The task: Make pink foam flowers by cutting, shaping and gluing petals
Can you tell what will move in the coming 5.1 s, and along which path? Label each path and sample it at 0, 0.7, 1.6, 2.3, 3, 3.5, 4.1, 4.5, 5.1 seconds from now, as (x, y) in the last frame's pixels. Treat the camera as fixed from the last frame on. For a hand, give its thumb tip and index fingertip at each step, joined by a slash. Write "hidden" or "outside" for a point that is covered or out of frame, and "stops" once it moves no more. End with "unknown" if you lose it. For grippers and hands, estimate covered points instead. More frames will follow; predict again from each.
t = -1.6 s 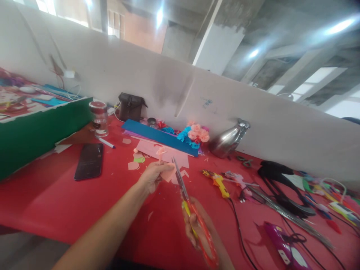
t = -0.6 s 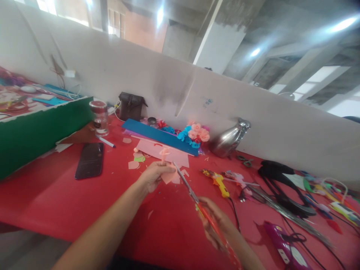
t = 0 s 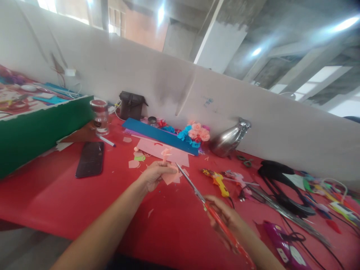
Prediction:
scissors with yellow and red handles: (209, 209) (212, 193) (216, 193) stops
pink foam flower on a stem: (165, 154) (160, 153) (163, 153) (164, 154) (165, 154) (162, 153) (158, 151) (161, 151) (162, 152)
pink foam petal: (170, 175) (172, 167) (176, 166) (176, 165) (174, 165) (183, 168) (179, 169) stops
left hand: (177, 170)/(174, 170) (172, 165)/(169, 164) (177, 169)/(175, 167) (177, 169)/(175, 168) (175, 169)/(174, 169) (169, 168)/(169, 169) (170, 164)/(168, 164) (174, 164)/(171, 166) (175, 165)/(173, 166)
right hand: (208, 213)/(201, 199) (211, 194)/(208, 186) (181, 171)/(176, 164) (180, 173)/(175, 165) (178, 171)/(175, 167) (188, 167)/(186, 169) (184, 167)/(181, 168) (181, 168)/(177, 169) (182, 168)/(179, 171)

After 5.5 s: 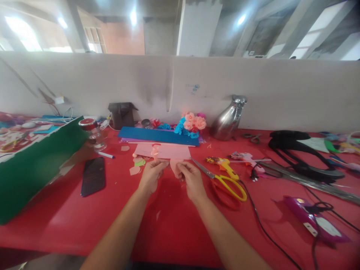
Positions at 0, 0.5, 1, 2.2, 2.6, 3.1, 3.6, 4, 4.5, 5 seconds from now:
yellow hot glue gun: (224, 164) (224, 164) (224, 164) (224, 164) (224, 164) (224, 164) (224, 164) (224, 164) (225, 163) (216, 178)
pink foam flower on a stem: (155, 153) (158, 154) (158, 154) (160, 157) (162, 158) (159, 156) (153, 154) (159, 158) (165, 163) (166, 162)
pink foam petal: (175, 167) (175, 166) (175, 168) (174, 164) (175, 166) (173, 165) (174, 167) (182, 166) (171, 184) (169, 183)
left hand: (169, 162)/(169, 164) (173, 165)/(171, 164) (173, 165)/(170, 168) (172, 166)/(173, 166) (172, 167)/(173, 168) (170, 166)/(170, 169) (163, 162)/(162, 158) (173, 169)/(170, 170) (174, 178)/(170, 179) (168, 179)/(166, 178)
right hand: (179, 164)/(177, 167) (175, 166)/(174, 169) (179, 165)/(179, 170) (174, 169)/(173, 169) (173, 169)/(171, 172) (174, 169)/(173, 171) (179, 168)/(179, 169) (185, 166)/(184, 166) (225, 166)/(226, 164) (208, 182)/(206, 184)

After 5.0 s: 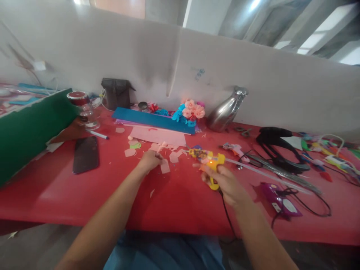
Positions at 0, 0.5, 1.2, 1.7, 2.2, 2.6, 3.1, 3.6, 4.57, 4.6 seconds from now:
yellow hot glue gun: (211, 163) (184, 171) (183, 170) (187, 169) (205, 159) (217, 145) (218, 150) stops
pink foam flower on a stem: (163, 146) (164, 146) (166, 147) (166, 147) (166, 147) (161, 140) (161, 142) (166, 134) stops
pink foam petal: (165, 166) (164, 164) (164, 164) (163, 165) (164, 165) (169, 161) (170, 158) (179, 141) stops
left hand: (164, 162)/(162, 161) (162, 162)/(162, 161) (159, 164)/(162, 162) (160, 165)/(162, 162) (161, 164)/(161, 162) (166, 155)/(167, 155) (167, 153)/(168, 154) (165, 141)/(166, 148) (170, 144)/(169, 149) (170, 144)/(169, 149)
right hand: (204, 165)/(201, 167) (180, 175)/(183, 185) (177, 175)/(182, 184) (180, 173)/(182, 178) (197, 159)/(198, 168) (212, 144)/(214, 149) (169, 152)/(169, 156) (185, 137)/(182, 139) stops

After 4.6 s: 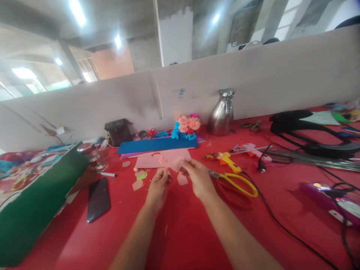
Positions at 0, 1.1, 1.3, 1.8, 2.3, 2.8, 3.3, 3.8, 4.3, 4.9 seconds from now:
left hand: (168, 169)/(169, 174) (171, 172)/(172, 176) (171, 172)/(172, 175) (172, 173)/(173, 175) (171, 173)/(172, 173) (171, 173)/(173, 169) (171, 172)/(174, 168) (169, 172)/(172, 172) stops
right hand: (180, 160)/(179, 161) (179, 161)/(176, 162) (178, 162)/(175, 164) (176, 163)/(174, 166) (178, 170)/(173, 163) (169, 172)/(167, 168) (168, 172)/(167, 167) (171, 172)/(170, 163) (169, 171)/(169, 167) (169, 169)/(169, 169)

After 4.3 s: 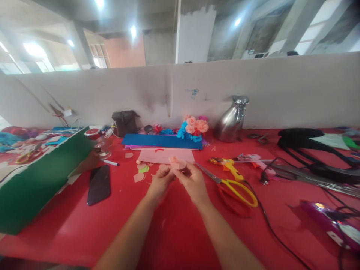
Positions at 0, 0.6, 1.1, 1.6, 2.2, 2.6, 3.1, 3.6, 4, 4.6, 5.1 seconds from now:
pink foam flower on a stem: (174, 161) (176, 162) (173, 163) (172, 163) (174, 159) (173, 160) (172, 159) (172, 160) (176, 157) (169, 163) (173, 169)
left hand: (176, 170)/(178, 171) (176, 170)/(178, 170) (172, 169)/(170, 167) (172, 169)/(170, 166) (171, 167)/(171, 166) (172, 168)/(170, 165) (171, 168)/(170, 167) (170, 168)/(171, 167) (170, 169)/(173, 164) (171, 170)/(173, 168) (175, 171)/(178, 169)
right hand: (175, 169)/(174, 164) (175, 167)/(174, 167) (179, 170)/(176, 165) (187, 161)/(184, 163) (173, 167)/(172, 167) (173, 167)/(173, 169) (173, 167)/(174, 172) (173, 167)/(174, 171) (177, 165)/(177, 168) (172, 171)/(176, 173) (180, 163)/(178, 170)

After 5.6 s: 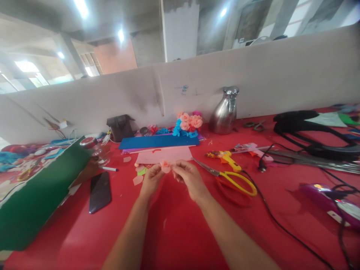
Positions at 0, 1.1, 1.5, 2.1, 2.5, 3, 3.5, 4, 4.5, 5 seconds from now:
pink foam flower on a stem: (165, 166) (165, 165) (169, 169) (170, 170) (170, 169) (166, 166) (165, 165) (166, 160) (166, 164) (155, 159)
left hand: (168, 169)/(170, 165) (167, 169)/(169, 163) (171, 170)/(174, 166) (171, 172)/(174, 167) (171, 171)/(175, 167) (167, 169)/(169, 164) (166, 167)/(168, 165) (169, 168)/(167, 165) (171, 171)/(170, 168) (162, 165)/(164, 166)
right hand: (172, 165)/(175, 172) (178, 160)/(176, 164) (174, 162)/(172, 165) (174, 163)/(171, 168) (179, 160)/(177, 161) (179, 159)/(179, 167) (170, 166)/(169, 175) (169, 172)/(168, 166) (171, 171)/(166, 171) (186, 167)/(183, 167)

